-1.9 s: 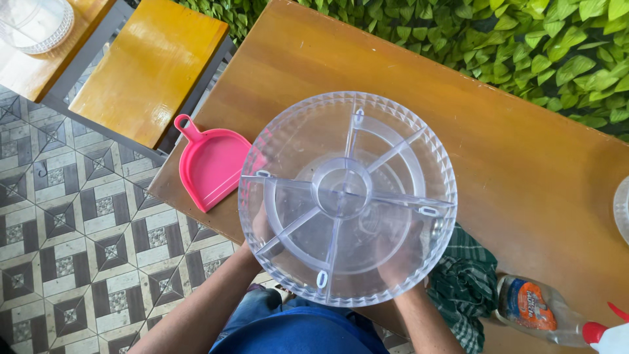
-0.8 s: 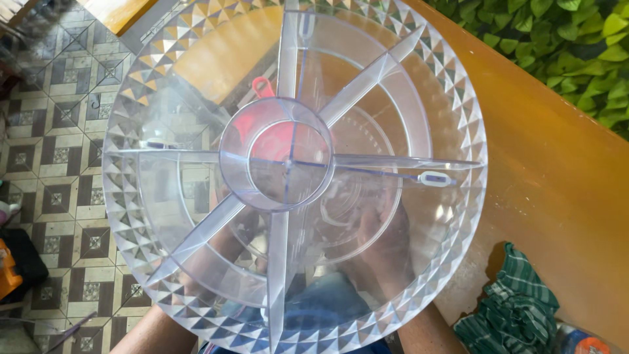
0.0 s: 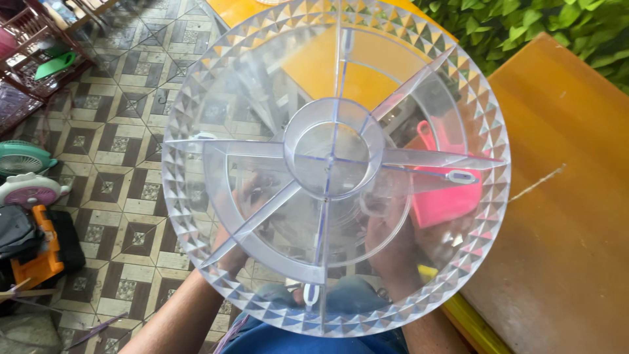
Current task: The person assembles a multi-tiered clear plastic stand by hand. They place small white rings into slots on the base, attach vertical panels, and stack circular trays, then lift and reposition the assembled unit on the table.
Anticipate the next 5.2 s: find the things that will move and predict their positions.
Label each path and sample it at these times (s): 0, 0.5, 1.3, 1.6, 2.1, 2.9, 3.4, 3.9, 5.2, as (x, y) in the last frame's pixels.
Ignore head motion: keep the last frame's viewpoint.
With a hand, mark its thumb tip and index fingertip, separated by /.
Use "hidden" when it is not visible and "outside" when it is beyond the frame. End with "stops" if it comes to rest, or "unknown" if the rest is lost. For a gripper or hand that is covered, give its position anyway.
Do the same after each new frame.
clear tiered organizer with faceted rim: (334, 167) (295, 149) (302, 95) (285, 71) (326, 21) (324, 8) (335, 0) (352, 38) (352, 38)
left hand: (273, 199)/(274, 184) (235, 179)/(242, 165) (259, 139)/(257, 118) (265, 115)/(271, 112) (281, 81)/(288, 76) (291, 65)/(299, 60) (288, 60)/(297, 55) (266, 98)/(278, 77) (389, 209)/(417, 190)
right hand: (377, 212)/(390, 184) (334, 196)/(338, 180) (350, 153)/(361, 133) (351, 140)/(353, 139) (336, 102)/(343, 100) (343, 89)/(367, 83) (348, 92)/(365, 92) (305, 120)/(332, 115) outside

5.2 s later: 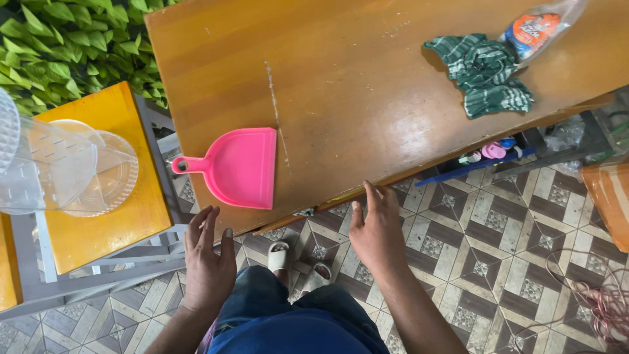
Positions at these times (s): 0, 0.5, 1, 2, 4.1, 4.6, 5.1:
left hand: (227, 234)/(216, 207) (273, 222)/(259, 194) (297, 171)/(279, 143) (345, 147)/(315, 125) unknown
right hand: (356, 205)/(369, 182) (362, 195)/(374, 170) (339, 157)/(355, 125) (380, 149)/(373, 120) unknown

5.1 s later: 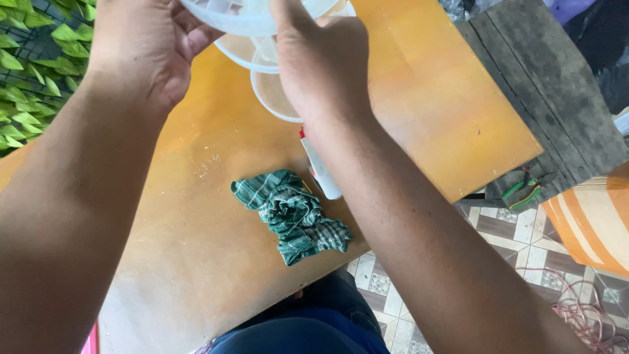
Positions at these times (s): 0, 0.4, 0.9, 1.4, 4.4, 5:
frosted tiered organizer with divided trays: (267, 44) (173, 67) (39, 139) outside outside outside
round clear turntable base: hidden (95, 20) outside outside hidden outside
right hand: outside/(277, 45) (155, 89)/(193, 144) (58, 182)/(113, 218) (19, 241)/(88, 262) unknown

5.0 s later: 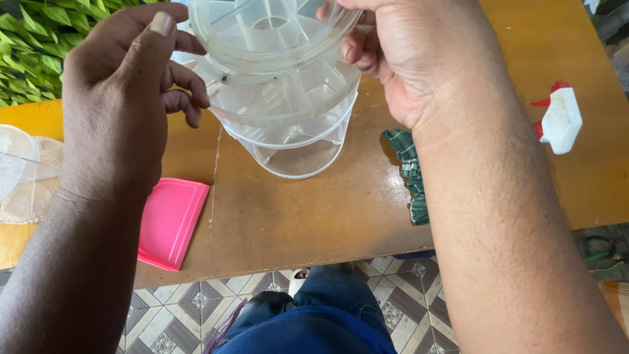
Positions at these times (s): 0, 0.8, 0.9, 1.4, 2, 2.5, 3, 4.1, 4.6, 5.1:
round clear turntable base: (273, 20) (262, 19) (264, 18) (263, 15) (258, 2) (275, 56) (331, 69) (432, 98) (429, 95) (430, 92)
left hand: (158, 25)/(186, 22) outside/(192, 16) (182, 8)/(198, 17) (173, 13)/(204, 4) (157, 7)/outside (187, 42)/(194, 24) (224, 57)/(207, 12) (262, 109)/(278, 88) (258, 107)/(274, 93) (242, 106)/(249, 88)
right hand: outside outside outside outside outside (373, 28)/(354, 15) (422, 62)/(397, 56) (450, 110)/(439, 116) (433, 122)/(450, 126) (406, 129)/(419, 116)

